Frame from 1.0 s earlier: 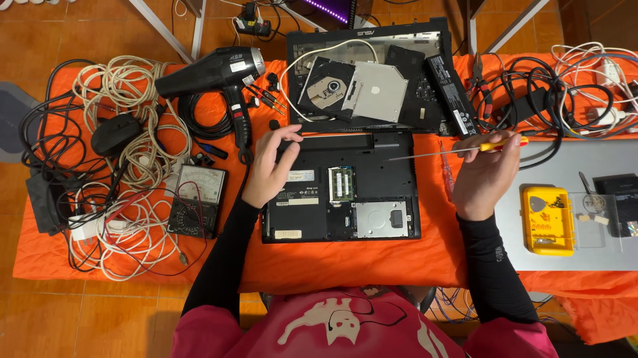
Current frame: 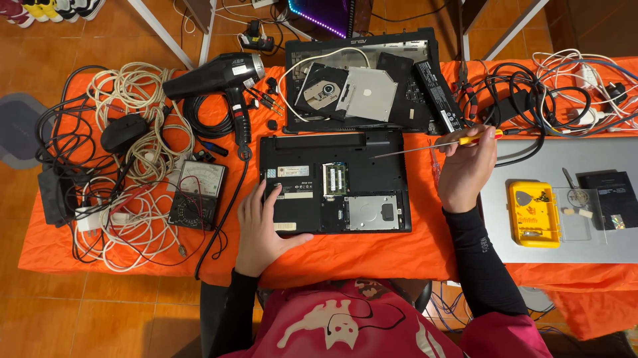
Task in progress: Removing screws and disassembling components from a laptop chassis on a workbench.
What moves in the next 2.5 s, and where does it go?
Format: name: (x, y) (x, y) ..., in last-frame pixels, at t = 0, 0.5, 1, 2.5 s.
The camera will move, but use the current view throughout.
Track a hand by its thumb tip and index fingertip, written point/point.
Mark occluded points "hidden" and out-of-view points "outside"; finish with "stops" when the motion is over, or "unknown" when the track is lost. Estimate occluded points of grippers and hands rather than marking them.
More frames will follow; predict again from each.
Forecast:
left hand: (311, 236)/(276, 188) (312, 233)/(279, 185) (313, 232)/(283, 184) (373, 289)/(365, 230)

